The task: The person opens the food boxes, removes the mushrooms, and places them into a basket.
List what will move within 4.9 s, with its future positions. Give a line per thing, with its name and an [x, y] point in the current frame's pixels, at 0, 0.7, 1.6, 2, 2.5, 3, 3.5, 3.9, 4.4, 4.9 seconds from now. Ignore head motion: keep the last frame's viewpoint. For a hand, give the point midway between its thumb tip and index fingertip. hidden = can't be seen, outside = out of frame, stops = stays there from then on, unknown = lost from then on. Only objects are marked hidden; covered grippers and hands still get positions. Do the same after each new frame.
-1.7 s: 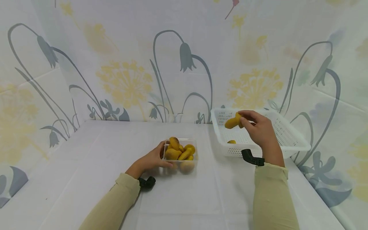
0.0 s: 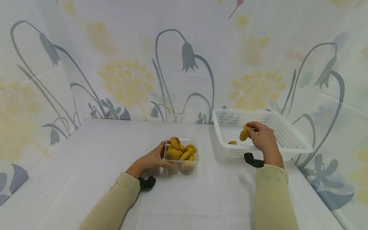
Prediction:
yellow-brown mushroom: [244, 134] [243, 144] stops
right hand: [248, 126] [246, 132] [232, 128] [225, 128] [213, 132] [203, 136] [194, 141] [187, 145] [178, 149] [172, 153]

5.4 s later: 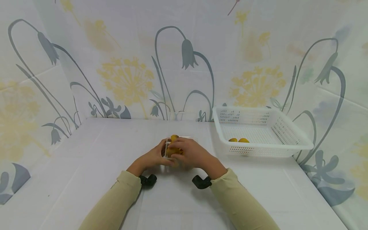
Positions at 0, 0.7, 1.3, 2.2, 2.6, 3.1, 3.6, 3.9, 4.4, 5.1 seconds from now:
yellow-brown mushroom: [173, 151] [173, 152] [176, 149] [186, 139] [194, 133] [203, 128] [214, 123] [220, 121] [227, 121] [230, 128]
right hand: [172, 153] [174, 150] [179, 145] [189, 136] [197, 130] [207, 125] [218, 120] [224, 118] [231, 119] [232, 125]

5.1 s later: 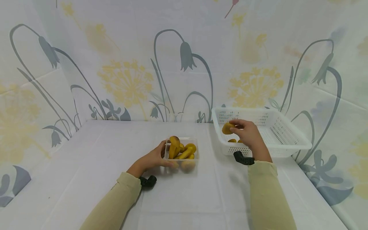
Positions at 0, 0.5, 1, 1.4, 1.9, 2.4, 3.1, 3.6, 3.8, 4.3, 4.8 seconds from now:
yellow-brown mushroom: [228, 128] [228, 132] [228, 134] [228, 138] stops
right hand: [231, 125] [230, 128] [229, 130] [229, 130] [226, 129] [220, 128] [207, 128] [197, 131] [194, 132] [186, 135] [179, 138]

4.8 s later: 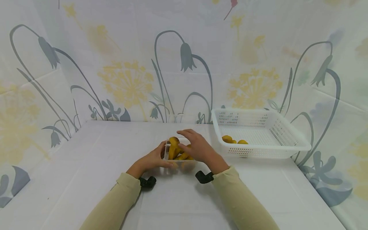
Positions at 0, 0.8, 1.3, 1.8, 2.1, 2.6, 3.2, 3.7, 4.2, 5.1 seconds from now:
long-stemmed yellow mushroom: [173, 147] [173, 147] [173, 148] [174, 149] [174, 148] [178, 146] [187, 139] [195, 134] [205, 129] [221, 123]
right hand: [179, 139] [174, 141] [175, 141] [176, 145] [176, 145] [180, 141] [188, 136] [197, 132] [208, 126] [225, 120]

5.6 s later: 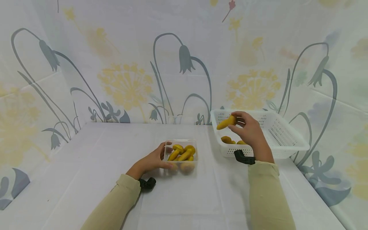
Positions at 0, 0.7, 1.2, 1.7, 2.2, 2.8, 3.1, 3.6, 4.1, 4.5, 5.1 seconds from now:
long-stemmed yellow mushroom: [227, 122] [232, 124] [235, 128] [237, 131] [236, 134] [239, 135] [240, 136] stops
right hand: [231, 120] [236, 122] [237, 127] [238, 130] [236, 131] [226, 130] [219, 131] [209, 135] [199, 140] [192, 145] [185, 153]

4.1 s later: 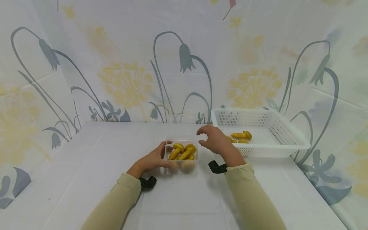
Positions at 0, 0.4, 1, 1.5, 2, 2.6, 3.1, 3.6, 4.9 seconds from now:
long-stemmed yellow mushroom: [187, 152] [187, 152] [187, 152] [184, 155] [183, 155] [182, 153] [183, 148] [187, 143] [220, 124]
right hand: [200, 139] [192, 144] [185, 152] [183, 154] [184, 156] [183, 152] [184, 146] [186, 140] [221, 120]

